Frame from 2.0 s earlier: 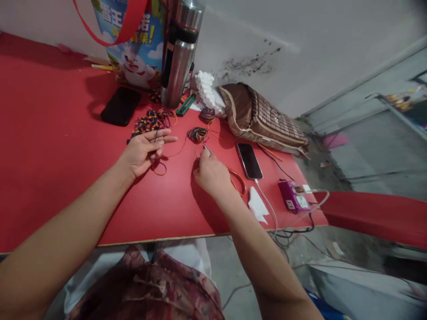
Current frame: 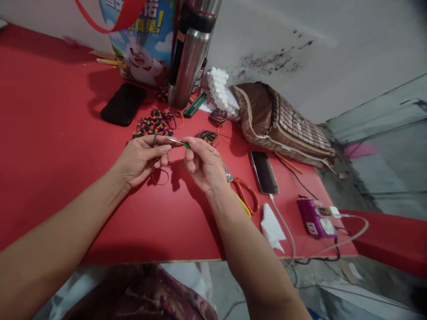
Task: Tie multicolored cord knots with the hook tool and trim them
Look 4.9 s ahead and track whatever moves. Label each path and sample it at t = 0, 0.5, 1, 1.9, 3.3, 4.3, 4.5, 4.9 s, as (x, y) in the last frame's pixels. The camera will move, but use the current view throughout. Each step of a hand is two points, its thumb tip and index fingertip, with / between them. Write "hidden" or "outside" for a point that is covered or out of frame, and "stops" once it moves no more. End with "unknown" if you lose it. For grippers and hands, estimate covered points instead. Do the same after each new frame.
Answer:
green-handled double-ended hook tool: (189, 146) (195, 148) (189, 137) (235, 144) (168, 181) (192, 165) stops
left hand: (176, 150)/(175, 142) (169, 143)/(171, 140) (162, 139)/(163, 138) (177, 153)/(178, 141) (162, 135)/(161, 121) (174, 145)/(172, 135) (174, 143)/(170, 132) (174, 148)/(173, 135)
right hand: (185, 136)/(183, 141) (181, 136)/(185, 142) (211, 119)/(198, 130) (236, 116)/(212, 134) (135, 174)/(152, 185) (167, 140)/(172, 160) (172, 136)/(174, 157) (169, 139)/(171, 156)

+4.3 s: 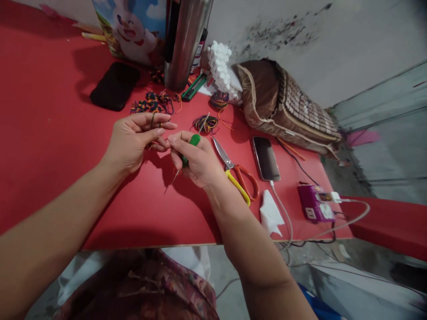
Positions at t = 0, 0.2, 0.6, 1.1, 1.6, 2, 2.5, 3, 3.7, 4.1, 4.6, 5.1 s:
green-handled double-ended hook tool: (190, 150) (194, 147) (192, 148) (183, 156) (230, 134) (224, 133) (212, 137) (206, 136) (209, 135) (206, 138) (200, 141) (199, 141)
left hand: (170, 129)/(168, 117) (170, 127)/(166, 115) (171, 133)/(170, 119) (162, 126)/(161, 110) (167, 135)/(171, 116) (168, 136)/(174, 120) (171, 139)/(177, 122) (171, 140)/(176, 122) (170, 140)/(176, 123) (173, 139)/(177, 123) (172, 139)/(174, 126) (170, 136)/(172, 122)
right hand: (162, 122)/(168, 146) (167, 117)/(171, 142) (164, 121)/(167, 141) (159, 147)/(164, 158) (269, 85)/(215, 123) (235, 99)/(201, 127) (201, 109)/(190, 133) (198, 108)/(186, 132) (218, 104)/(189, 131) (209, 108)/(187, 129) (193, 123)/(179, 131) (194, 121)/(177, 128)

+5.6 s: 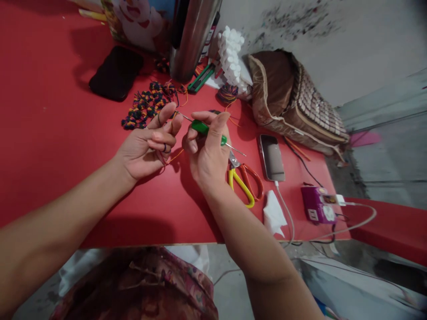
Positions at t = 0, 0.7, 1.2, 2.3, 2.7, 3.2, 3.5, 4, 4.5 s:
green-handled double-ended hook tool: (209, 132) (207, 130) (208, 132) (213, 131) (219, 132) (223, 134) stops
left hand: (170, 132)/(176, 100) (169, 136)/(171, 110) (169, 129)/(174, 99) (161, 129)/(179, 100) (160, 132)/(181, 106) (160, 131)/(181, 112) (160, 133)/(179, 112) (166, 134)/(188, 112) (169, 136)/(187, 116)
right hand: (233, 110)/(187, 116) (224, 96)/(191, 116) (227, 99)/(192, 118) (224, 94)/(195, 117) (248, 92)/(199, 126) (249, 89)/(201, 130) (256, 86)/(205, 129) (250, 84)/(204, 129) (251, 99)/(203, 133)

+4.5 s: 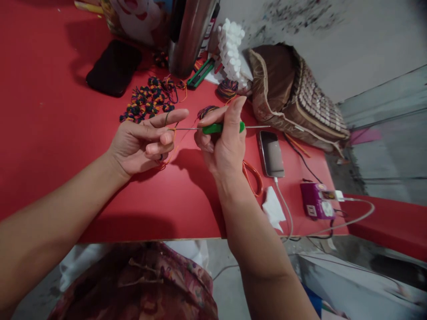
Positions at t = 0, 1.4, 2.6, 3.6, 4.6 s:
green-handled double-ended hook tool: (223, 128) (219, 126) (213, 139) (182, 147) (185, 149)
multicolored cord strand: (172, 132) (179, 131) (173, 124) (167, 119) (168, 124)
left hand: (168, 131)/(185, 111) (185, 132)/(192, 114) (182, 127)/(187, 109) (171, 114)/(167, 96) (170, 116)/(172, 101)
right hand: (250, 93)/(202, 128) (242, 98)/(196, 123) (198, 120)/(184, 131) (161, 130)/(163, 131) (169, 137)/(170, 146)

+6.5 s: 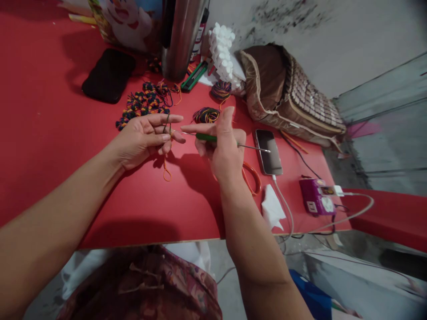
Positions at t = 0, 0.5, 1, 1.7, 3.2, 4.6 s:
green-handled double-ended hook tool: (215, 140) (208, 141) (205, 140) (200, 139) (204, 136) (198, 142)
left hand: (176, 139)/(181, 121) (177, 140)/(182, 123) (176, 136)/(180, 118) (177, 136)/(181, 116) (170, 138)/(180, 111) (177, 139)/(183, 114)
right hand: (231, 96)/(182, 130) (200, 108)/(175, 136) (193, 114)/(172, 133) (186, 121)/(173, 132) (204, 108)/(182, 132) (187, 121)/(179, 135)

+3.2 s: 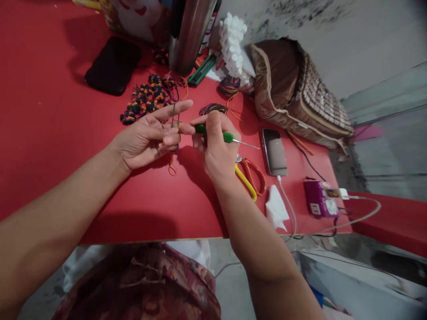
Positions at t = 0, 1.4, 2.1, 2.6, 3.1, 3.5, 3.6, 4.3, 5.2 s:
green-handled double-ended hook tool: (213, 133) (208, 139) (207, 145) (227, 134) (231, 131) (223, 132) (222, 131) (220, 132) (218, 141)
multicolored cord strand: (177, 129) (180, 130) (178, 128) (180, 130) (184, 134) (186, 135) (185, 134) stops
left hand: (177, 134)/(189, 105) (184, 135)/(191, 109) (179, 131)/(187, 98) (178, 136)/(192, 114) (182, 140)/(199, 122) (188, 143)/(198, 124) (190, 138)/(196, 119) (186, 133)/(193, 114) (187, 137)/(194, 116)
right hand: (217, 103)/(189, 128) (198, 116)/(187, 131) (195, 126)/(184, 124) (240, 104)/(200, 127) (259, 81)/(210, 133) (254, 87)/(204, 126) (251, 96)/(201, 124) (215, 108)/(193, 119) (204, 116)/(189, 130)

